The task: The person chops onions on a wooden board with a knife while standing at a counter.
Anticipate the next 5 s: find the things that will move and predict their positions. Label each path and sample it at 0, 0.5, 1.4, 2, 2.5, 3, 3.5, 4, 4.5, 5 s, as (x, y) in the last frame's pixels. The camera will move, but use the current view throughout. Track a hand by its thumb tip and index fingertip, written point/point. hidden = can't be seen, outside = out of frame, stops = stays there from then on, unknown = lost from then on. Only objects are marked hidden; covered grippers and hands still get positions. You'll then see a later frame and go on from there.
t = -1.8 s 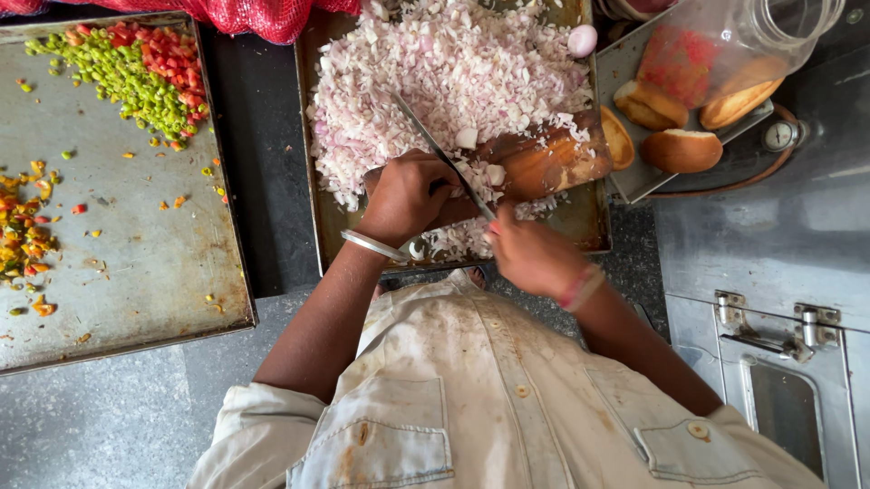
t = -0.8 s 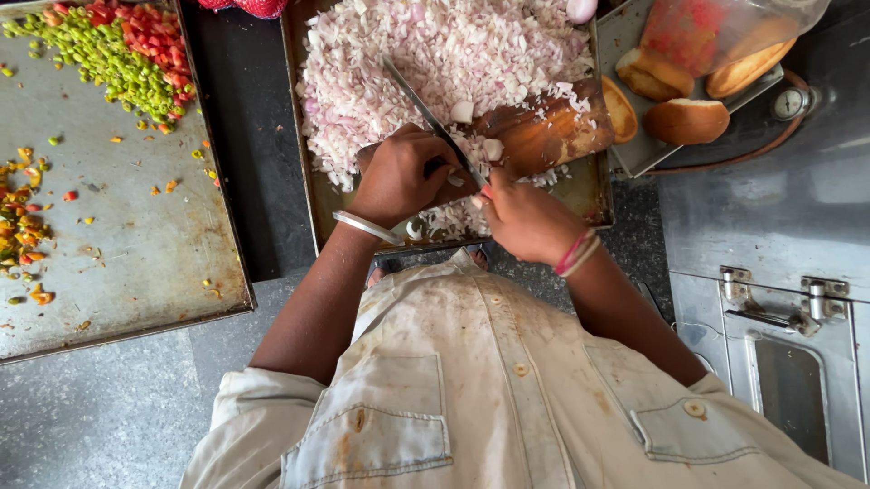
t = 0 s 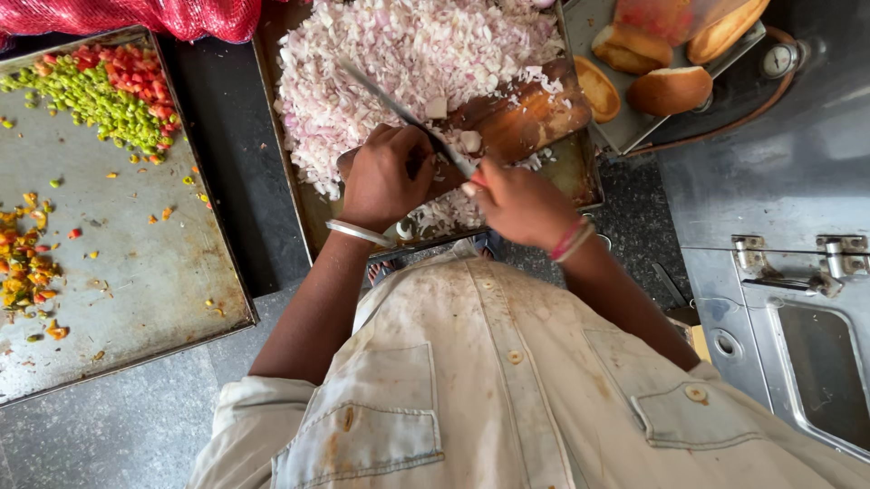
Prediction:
long knife with red handle: (421, 128) (492, 119) (463, 124) (437, 139) (438, 135) (421, 129) (431, 140) (416, 130) (461, 127) (447, 139)
pinkish onion chunk: (469, 140) (453, 146) (426, 157) (436, 157) (437, 158) (434, 161) (435, 163) (437, 160) stops
left hand: (428, 158)/(422, 150) (474, 149)/(472, 126) (440, 167)/(424, 148) (434, 171)/(428, 163) (434, 174)/(430, 166) (433, 174)/(432, 165) (430, 179)/(431, 169) (430, 181)/(433, 167) (436, 166)/(455, 143) (441, 169)/(442, 160)
right hand: (476, 189)/(489, 183) (515, 197)/(531, 194) (511, 189)/(528, 187) (489, 201)/(504, 189) (494, 202)/(509, 194) (474, 200)/(491, 189) (480, 202)/(497, 197) (456, 199)/(473, 194) (505, 198)/(521, 203) (496, 208)/(508, 195)

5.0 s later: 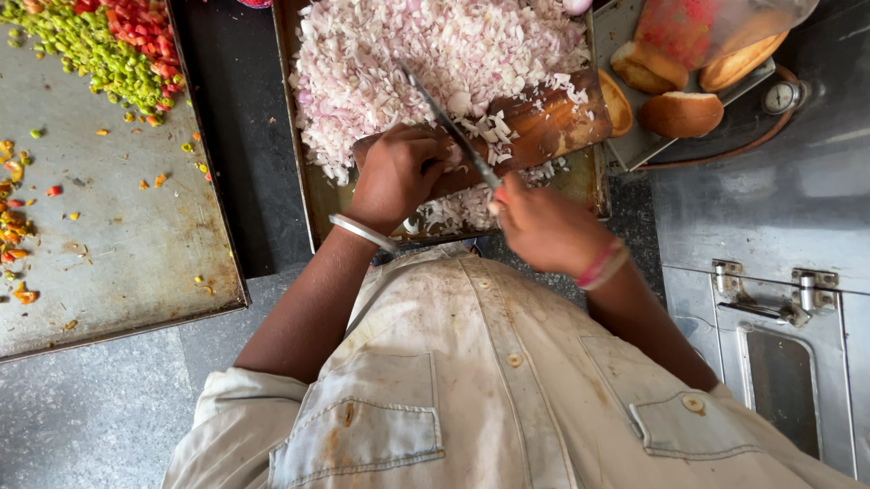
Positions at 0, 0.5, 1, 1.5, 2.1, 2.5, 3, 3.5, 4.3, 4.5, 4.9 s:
long knife with red handle: (455, 133) (440, 122) (442, 133) (452, 131) (439, 137) (441, 123) (445, 121) (426, 119) (495, 120) (459, 166) (477, 90)
white onion chunk: (459, 103) (459, 103) (459, 103) (459, 103) (459, 103) (459, 103) (459, 103) (459, 103) (410, 78) (396, 71) (387, 133)
left hand: (447, 163)/(448, 154) (448, 165)/(451, 159) (438, 166)/(443, 158) (439, 163)/(437, 153) (431, 161)/(437, 151) (434, 160)/(439, 148) (435, 160)/(440, 152) (434, 156)/(438, 149) (445, 90)/(446, 84) (392, 83)/(386, 65) (380, 143)/(380, 123)
right hand: (497, 208)/(510, 197) (483, 198)/(501, 187) (487, 201)/(505, 194) (485, 195)/(506, 185) (488, 207)/(505, 199) (486, 198)/(504, 193) (489, 194)/(508, 192) (473, 193)/(492, 188) (518, 205)/(535, 212) (499, 229)/(515, 232) (516, 169)/(531, 168)

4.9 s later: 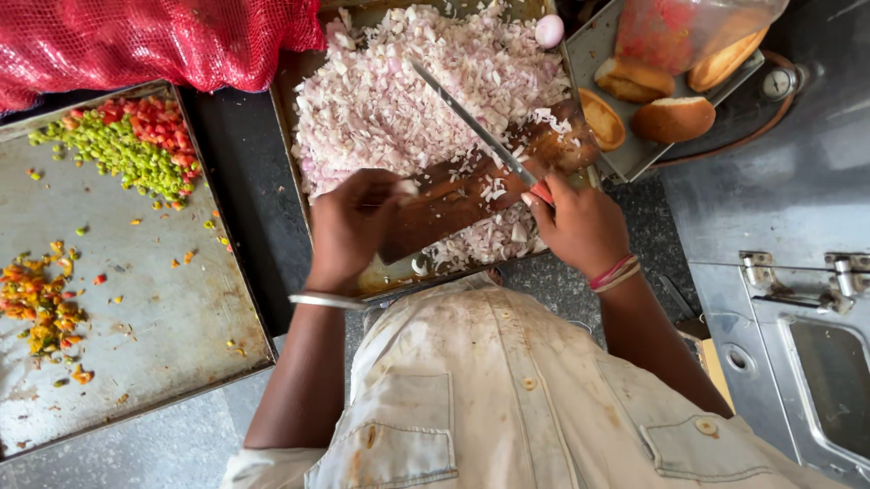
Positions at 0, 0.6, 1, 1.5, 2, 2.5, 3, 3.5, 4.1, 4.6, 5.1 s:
long knife with red handle: (483, 133) (459, 166) (454, 169) (440, 164) (443, 167) (458, 178) (466, 185) (459, 177) (453, 173) (445, 162) (437, 154)
white onion chunk: (405, 189) (454, 193) (454, 191) (456, 195) (458, 190) (460, 191) (459, 191) (460, 192) (461, 195) (458, 193) (455, 197)
left hand: (399, 196)/(397, 179) (458, 208)/(448, 188) (458, 209)/(451, 183) (453, 208)/(451, 196) (456, 207)/(448, 195) (455, 205)/(448, 202) (457, 205)/(447, 204) (458, 205)/(448, 204) (461, 204)/(451, 200) (454, 206)/(451, 196) (452, 207)/(450, 199)
right hand: (530, 200)/(545, 197) (516, 233)/(527, 230) (513, 235)/(498, 182) (494, 235)/(473, 181) (505, 231)/(479, 180) (517, 245)/(493, 193) (534, 254)/(506, 199) (516, 246)/(493, 189) (499, 255)/(485, 193) (500, 238)/(475, 173) (481, 236)/(470, 172)

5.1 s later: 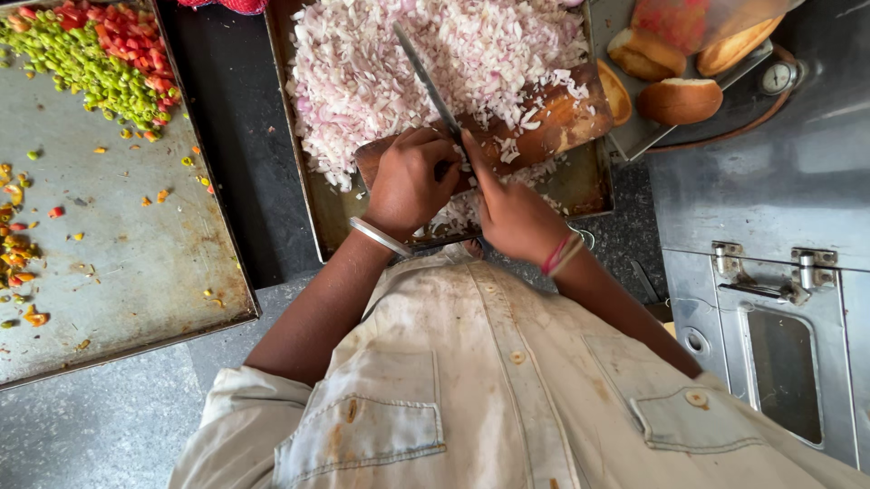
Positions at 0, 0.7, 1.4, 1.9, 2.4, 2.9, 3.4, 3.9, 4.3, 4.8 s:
long knife with red handle: (443, 110) (470, 149) (448, 129) (438, 125) (447, 113) (445, 114) (470, 133) (518, 45) (537, 84) (558, 86)
left hand: (454, 168)/(453, 159) (454, 166)/(449, 160) (452, 166)/(450, 159) (448, 167)/(447, 158) (429, 134)/(427, 124) (426, 125)/(413, 108) (432, 117)/(386, 82) (419, 102)/(385, 78) (404, 89)/(366, 69) (429, 85)/(384, 65)
right hand: (481, 202)/(476, 133) (519, 244)/(512, 167) (492, 214)/(480, 139) (471, 226)/(467, 148) (492, 208)/(483, 143) (494, 196)/(476, 139) (532, 197)/(507, 155) (588, 77)/(563, 42) (605, 146)/(584, 96) (639, 150)/(631, 104)

